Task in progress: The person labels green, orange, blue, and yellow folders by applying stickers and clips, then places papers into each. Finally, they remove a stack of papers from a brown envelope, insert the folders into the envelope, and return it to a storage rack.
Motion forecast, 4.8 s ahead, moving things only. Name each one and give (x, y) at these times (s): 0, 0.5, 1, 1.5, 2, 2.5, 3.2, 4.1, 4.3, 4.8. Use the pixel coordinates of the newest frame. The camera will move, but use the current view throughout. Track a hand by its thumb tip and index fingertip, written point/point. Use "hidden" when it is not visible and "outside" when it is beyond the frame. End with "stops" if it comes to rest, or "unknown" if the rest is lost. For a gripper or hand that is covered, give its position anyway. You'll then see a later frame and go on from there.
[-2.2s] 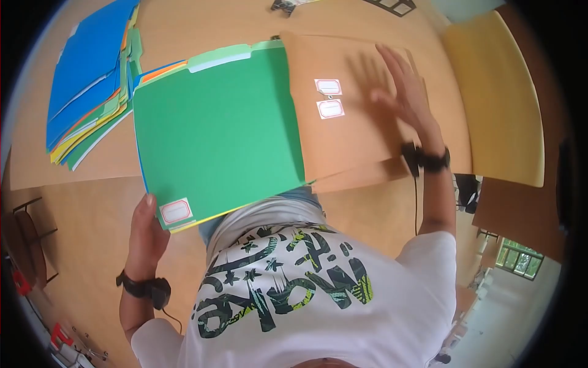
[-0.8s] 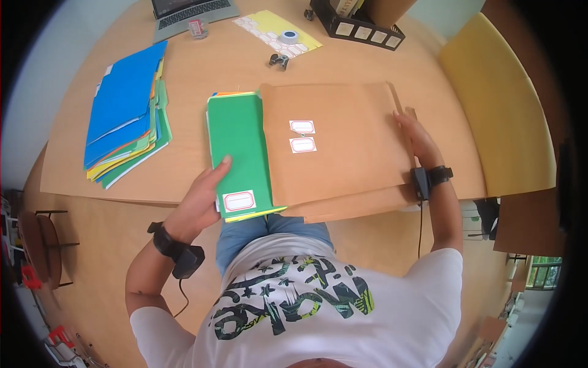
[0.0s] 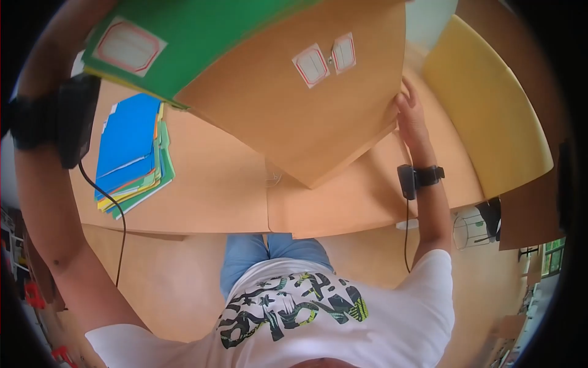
folder stack with green cover: (188, 37) (389, 38) (402, 79) (389, 33) hidden hidden hidden hidden hidden hidden
brown envelope with two white labels: (308, 97) (372, 116) (390, 129) (357, 100) (363, 93) (397, 18) (349, 5) stops
right hand: (399, 96)/(393, 79) (427, 102)/(424, 86) (440, 100)/(437, 84) (391, 112)/(390, 96) (391, 131)/(389, 116) (405, 41)/(407, 46) (348, 18)/(355, 20) (344, 37)/(353, 35) (351, 40)/(369, 37) (330, 201)/(323, 149)

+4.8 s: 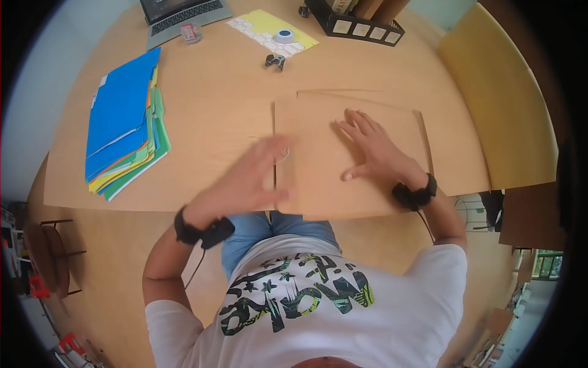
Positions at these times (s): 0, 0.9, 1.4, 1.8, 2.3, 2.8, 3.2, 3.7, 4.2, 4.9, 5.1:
folder stack with blue cover: (121, 110) (121, 110) (119, 107) (109, 90) (150, 90) (147, 118) (163, 114) (155, 105) (156, 136) (161, 95) (171, 116)
left hand: (291, 186)/(293, 141) (96, 135)/(89, 147) (87, 133)/(89, 141) (73, 145)/(73, 141) (95, 176)/(75, 152) (95, 181)/(88, 163) (129, 182)/(117, 171) (122, 174)/(114, 154) (124, 187)/(136, 166) (90, 174)/(86, 151) (106, 171)/(97, 149)
right hand: (346, 179)/(340, 122) (142, 96)/(154, 100) (140, 104)/(152, 106) (145, 72)/(160, 71) (196, 71)/(200, 38) (163, 89)/(188, 52) (193, 107)/(204, 72) (203, 97)/(207, 82) (208, 142)/(201, 122) (241, 91)/(241, 66) (238, 115)/(236, 94)

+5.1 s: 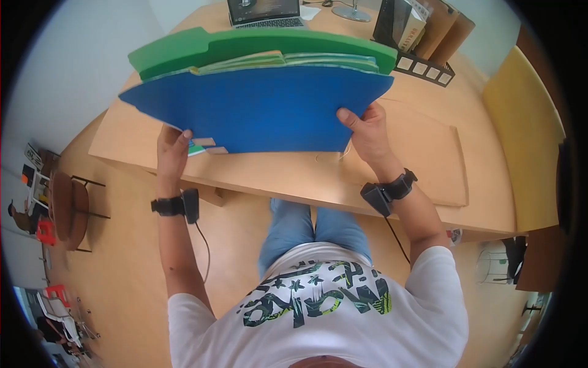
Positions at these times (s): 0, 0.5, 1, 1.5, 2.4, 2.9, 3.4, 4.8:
folder stack with blue cover: (265, 103) (264, 110) (265, 112) (255, 160) (241, 162) (262, 138) hidden (290, 195)
brown envelope with string tie: (413, 155) (413, 155) (413, 155) (413, 155) (400, 159) (421, 174) (412, 175) (414, 169)
left hand: (190, 131)/(184, 110) (194, 126)/(187, 100) (182, 126)/(184, 105) (187, 181)/(200, 169) (170, 194)/(183, 184) (196, 159)/(210, 151) unknown
right hand: (340, 111)/(338, 96) (324, 128)/(323, 107) (326, 118)/(319, 111) (349, 118)/(335, 104) (376, 131)/(371, 130) (396, 182)/(401, 168) (388, 177)/(390, 165) (390, 181)/(392, 173)

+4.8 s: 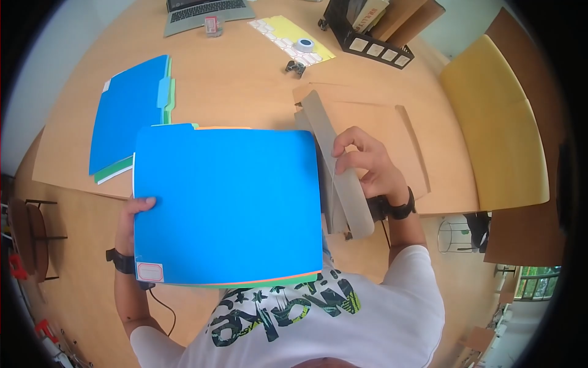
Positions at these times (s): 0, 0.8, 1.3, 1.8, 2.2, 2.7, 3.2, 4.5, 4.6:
folder stack with blue cover: (228, 204) (234, 182) (230, 188) (219, 187) (207, 187) (209, 185) (209, 187) (231, 185) (232, 187)
brown envelope with string tie: (367, 161) (366, 162) (367, 157) (363, 155) (355, 164) (356, 161) (372, 158) (367, 158) (365, 159)
left hand: (149, 197)/(165, 182) (151, 175)/(168, 169) (151, 181)/(168, 176) (148, 182)/(163, 180) (140, 193)/(155, 183) (140, 194)/(155, 186) (140, 195)/(152, 188) (150, 183)/(167, 176) (151, 184)/(167, 177)
right hand: (341, 181)/(343, 173) (329, 182)/(330, 175) (337, 170)/(325, 168) (316, 167)/(310, 162) (314, 147)/(306, 142) (407, 133)/(408, 120) (340, 198)/(343, 184) (349, 201)/(342, 180) (346, 202)/(337, 182)

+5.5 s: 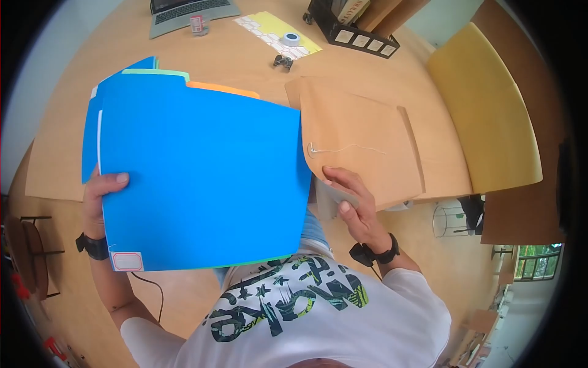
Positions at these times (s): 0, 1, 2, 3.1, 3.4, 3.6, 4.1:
folder stack with blue cover: (202, 175) (224, 186) (217, 188) (230, 179) (224, 180) (226, 177) (231, 176)
brown envelope with string tie: (360, 147) (362, 163) (364, 142) (353, 133) (332, 131) (335, 134) (340, 130)
left hand: (121, 172)/(135, 145) (150, 175)/(162, 155) (143, 191)/(149, 167) (158, 163)/(169, 163) (160, 163)/(171, 163) (163, 163)/(174, 161) (160, 173)/(172, 164)
right hand: (342, 203)/(324, 183) (308, 108)/(310, 116) (337, 109)/(333, 111) (302, 102)/(293, 104) (341, 207)/(336, 153) (336, 205)/(340, 175) (339, 192)/(340, 177)

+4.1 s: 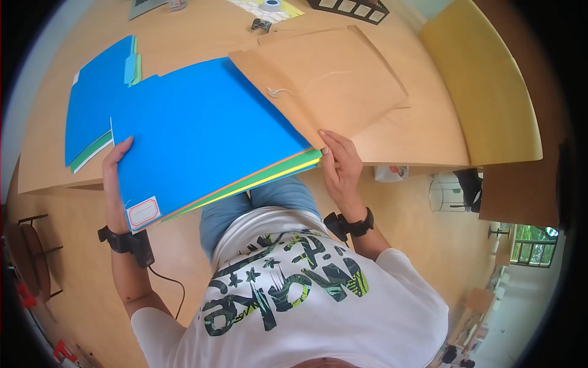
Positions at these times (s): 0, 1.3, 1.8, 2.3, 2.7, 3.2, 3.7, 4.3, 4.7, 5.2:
folder stack with blue cover: (207, 140) (201, 114) (202, 112) (197, 115) (200, 107) (199, 105) (201, 101) (203, 96) (187, 60) (216, 87)
brown envelope with string tie: (322, 85) (334, 91) (328, 88) (312, 91) (325, 90) (331, 93) (338, 88) (330, 98) (358, 58) (386, 73)
left hand: (129, 139)/(143, 131) (244, 156)/(263, 133) (263, 155)/(273, 133) (256, 157)/(259, 136) (264, 149)/(266, 136) (124, 123)/(131, 114) (153, 106)/(158, 101) (157, 117)/(158, 102) (139, 121)/(134, 92) (142, 151)/(131, 108)
right hand: (323, 150)/(323, 134) (313, 137)/(317, 145) (313, 135)/(319, 144) (291, 170)/(298, 122) (286, 179)/(296, 123) (285, 53)/(290, 32) (281, 42)/(278, 38) (290, 42)/(299, 43) (330, 9)/outside (353, 83)/(358, 6)

